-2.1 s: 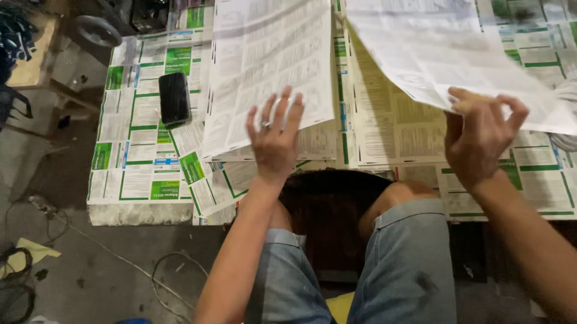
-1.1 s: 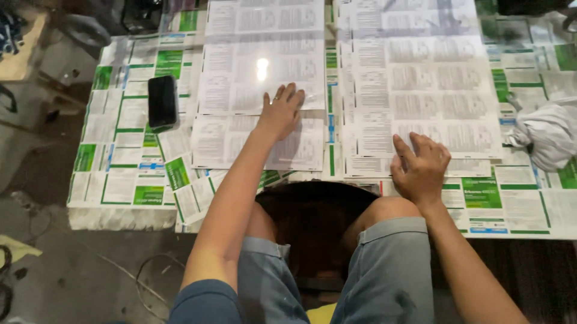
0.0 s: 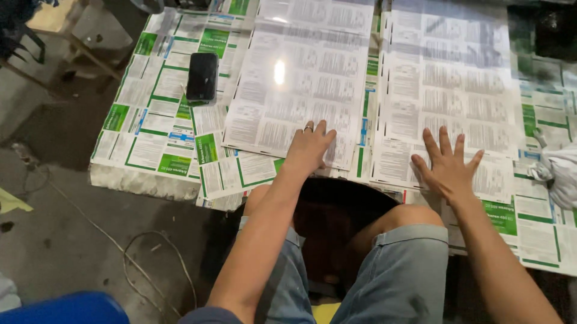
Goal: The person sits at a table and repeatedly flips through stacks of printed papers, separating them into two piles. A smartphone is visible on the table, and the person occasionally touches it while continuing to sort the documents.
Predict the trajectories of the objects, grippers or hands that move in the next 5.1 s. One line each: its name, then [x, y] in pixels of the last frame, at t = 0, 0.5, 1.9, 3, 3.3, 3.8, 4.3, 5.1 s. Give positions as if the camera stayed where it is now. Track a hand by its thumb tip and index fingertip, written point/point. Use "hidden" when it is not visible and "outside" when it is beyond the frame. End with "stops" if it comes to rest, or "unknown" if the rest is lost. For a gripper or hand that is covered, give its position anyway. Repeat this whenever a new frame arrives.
glossy printed sheet: [299, 93] [304, 70] [307, 72] [321, 43] [318, 35] hidden hidden hidden
glossy printed sheet: hidden hidden hidden [311, 109] [311, 109] [311, 109] [302, 79] [298, 82]
white printed sheet: [437, 173] [437, 173] [453, 96] [481, 103] [480, 95] [441, 67] [441, 67] hidden
left hand: [319, 166]/[331, 132] [325, 147]/[324, 149] [328, 147]/[340, 130] [335, 108]/[342, 84] [340, 132]/[343, 104] [318, 169]/[332, 134] [322, 148]/[318, 149] [325, 141]/[325, 139]
right hand: [413, 159]/[427, 130] [408, 128]/[423, 100] [423, 172]/[422, 156] [423, 176]/[430, 156] [418, 173]/[430, 149] [408, 157]/[426, 131] [403, 129]/[421, 104] [395, 183]/[393, 150]

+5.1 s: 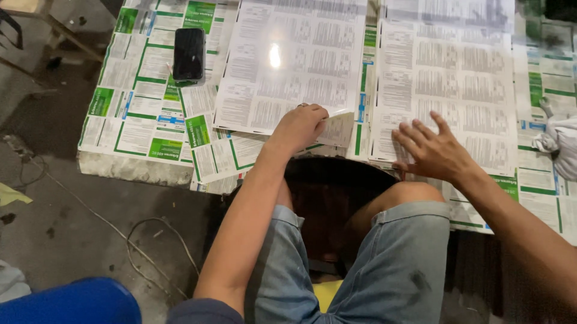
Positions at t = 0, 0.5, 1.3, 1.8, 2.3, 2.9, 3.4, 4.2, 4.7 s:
glossy printed sheet: [293, 59] [294, 52] [300, 26] [304, 11] [308, 1] hidden hidden hidden hidden
glossy printed sheet: hidden hidden [290, 106] [290, 106] [290, 106] [292, 53] [294, 55] [299, 45] [297, 42]
white printed sheet: [446, 95] [464, 58] [484, 60] [491, 48] [463, 25] [463, 25] [463, 25] hidden hidden
white printed sheet: hidden hidden hidden hidden [450, 127] [450, 127] [450, 127] [478, 63] [468, 70]
left hand: [323, 123]/[323, 121] [318, 93]/[326, 69] [320, 104]/[331, 86] [329, 78]/[337, 58] [325, 129]/[334, 98] [317, 139]/[316, 130] [319, 125]/[323, 117] [325, 104]/[341, 81] [319, 123]/[332, 104]
right hand: [397, 165]/[394, 131] [446, 118]/[451, 121] [424, 150]/[427, 135] [430, 149]/[431, 129] [418, 147]/[430, 121] [406, 106]/[424, 77] [397, 153]/[415, 101] [458, 127]/[452, 121] [423, 149]/[426, 130]

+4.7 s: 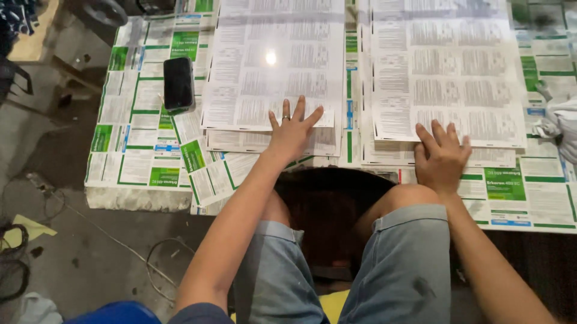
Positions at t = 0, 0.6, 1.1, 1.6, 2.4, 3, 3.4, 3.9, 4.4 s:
glossy printed sheet: [275, 54] [282, 30] [279, 12] hidden hidden hidden hidden hidden hidden
glossy printed sheet: hidden [267, 91] [267, 91] [267, 91] [251, 82] [251, 86] [251, 81] [281, 56] [287, 33]
white printed sheet: [444, 67] [444, 52] [426, 41] [426, 41] hidden hidden hidden hidden hidden
white printed sheet: hidden hidden hidden [439, 131] [439, 131] [428, 69] [441, 46] [464, 64] [468, 57]
left hand: [310, 129]/[321, 109] [320, 87]/[327, 64] [322, 117]/[323, 86] [312, 152]/[318, 112] [317, 128]/[319, 119] [319, 118]/[318, 114] [320, 103]/[322, 73] [318, 124]/[325, 106] [317, 99]/[325, 77]
right hand: [418, 145]/[419, 127] [406, 143]/[418, 119] [402, 143]/[416, 114] [397, 124]/[414, 88] [395, 164]/[401, 105] [413, 135]/[418, 133] [476, 91]/[470, 86] [428, 143]/[431, 124] [413, 144]/[424, 119]

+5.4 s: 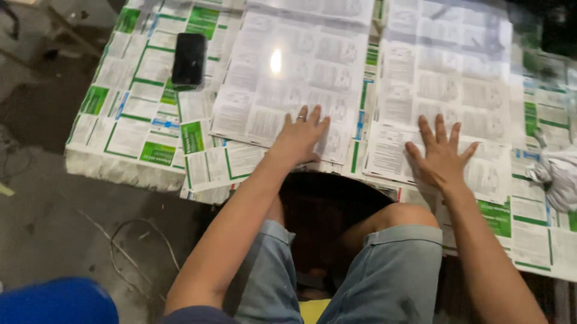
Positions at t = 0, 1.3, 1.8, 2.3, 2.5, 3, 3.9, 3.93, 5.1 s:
glossy printed sheet: [290, 88] [284, 79] [285, 72] [292, 61] [301, 57] [318, 38] [310, 10] [310, 10] hidden
glossy printed sheet: hidden hidden hidden hidden hidden [309, 108] [309, 108] [309, 108] [267, 81]
white printed sheet: [435, 164] [438, 126] [437, 115] [455, 93] [461, 96] [461, 103] [450, 78] stops
left hand: [315, 162]/[328, 117] [326, 139]/[324, 136] [325, 139]/[325, 134] [325, 137]/[335, 125] [326, 137]/[337, 124] [329, 114]/[341, 99] [316, 162]/[333, 124] [315, 162]/[333, 124] [327, 130]/[322, 130]
right hand: [407, 145]/[423, 118] [405, 199]/[414, 159] [402, 194]/[401, 172] [428, 170]/[427, 154] [434, 170]/[430, 158] [432, 178]/[435, 159] [411, 166]/[430, 137] [410, 165]/[430, 135] [387, 201]/[400, 140]

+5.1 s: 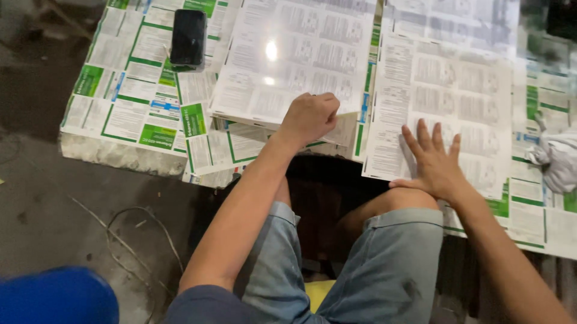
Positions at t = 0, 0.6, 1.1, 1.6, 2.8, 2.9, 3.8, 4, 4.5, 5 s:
glossy printed sheet: [293, 52] [294, 44] [342, 31] [383, 29] hidden hidden hidden hidden hidden hidden
glossy printed sheet: hidden hidden hidden [300, 64] [300, 64] [300, 64] [316, 45] [298, 42] [309, 35] [310, 29]
white printed sheet: [440, 112] [478, 75] [471, 84] [474, 93] [466, 60] [466, 60] hidden hidden hidden hidden
white printed sheet: hidden hidden hidden hidden [444, 155] [444, 155] [444, 155] [444, 155] [487, 85] [481, 95]
left hand: [333, 115]/[329, 115] [335, 116]/[355, 101] [331, 122]/[345, 111] [331, 113]/[348, 98] [316, 145]/[331, 109] [319, 142]/[331, 113] [336, 96]/[350, 76] [323, 126]/[336, 107] [323, 119]/[341, 101] [332, 111]/[343, 88]
right hand: [391, 188]/[407, 127] [463, 133]/[459, 121] [431, 163]/[438, 146] [428, 170]/[436, 150] [414, 148]/[435, 121] [414, 141]/[435, 112] [396, 181]/[413, 128] [401, 170]/[412, 135] [441, 144]/[448, 147] [438, 167]/[434, 160]

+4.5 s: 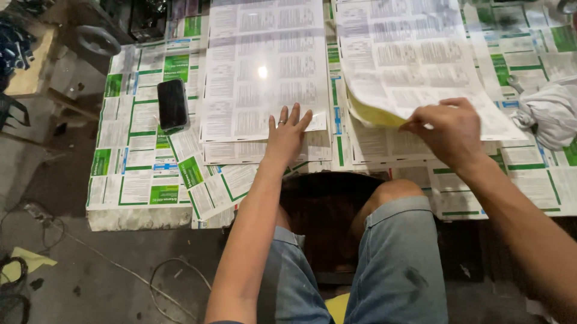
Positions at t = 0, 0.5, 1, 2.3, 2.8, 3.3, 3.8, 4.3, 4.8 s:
glossy printed sheet: [266, 63] [266, 58] [265, 41] hidden hidden hidden hidden hidden hidden
glossy printed sheet: hidden hidden [257, 136] [265, 84] [254, 85] [254, 76] [268, 72] [275, 57] [274, 41]
white printed sheet: [419, 63] [422, 72] [421, 62] [360, 25] [360, 25] hidden hidden hidden hidden
white printed sheet: hidden hidden hidden [368, 112] [368, 112] [382, 56] [424, 67] [433, 71] [428, 66]
left hand: [299, 132]/[310, 111] [306, 122]/[309, 99] [306, 99]/[307, 75] [303, 142]/[300, 143] [306, 130]/[303, 128] [303, 127]/[308, 105] [309, 136]/[310, 116] [306, 118]/[310, 98] [310, 98]/[309, 75]
right hand: [404, 126]/[412, 126] [417, 146]/[410, 141] [409, 148]/[404, 130] [386, 89]/[396, 60] [384, 162]/[387, 109] [419, 115]/[418, 105] [408, 147]/[411, 126] [402, 150]/[411, 129] [402, 151]/[412, 128]

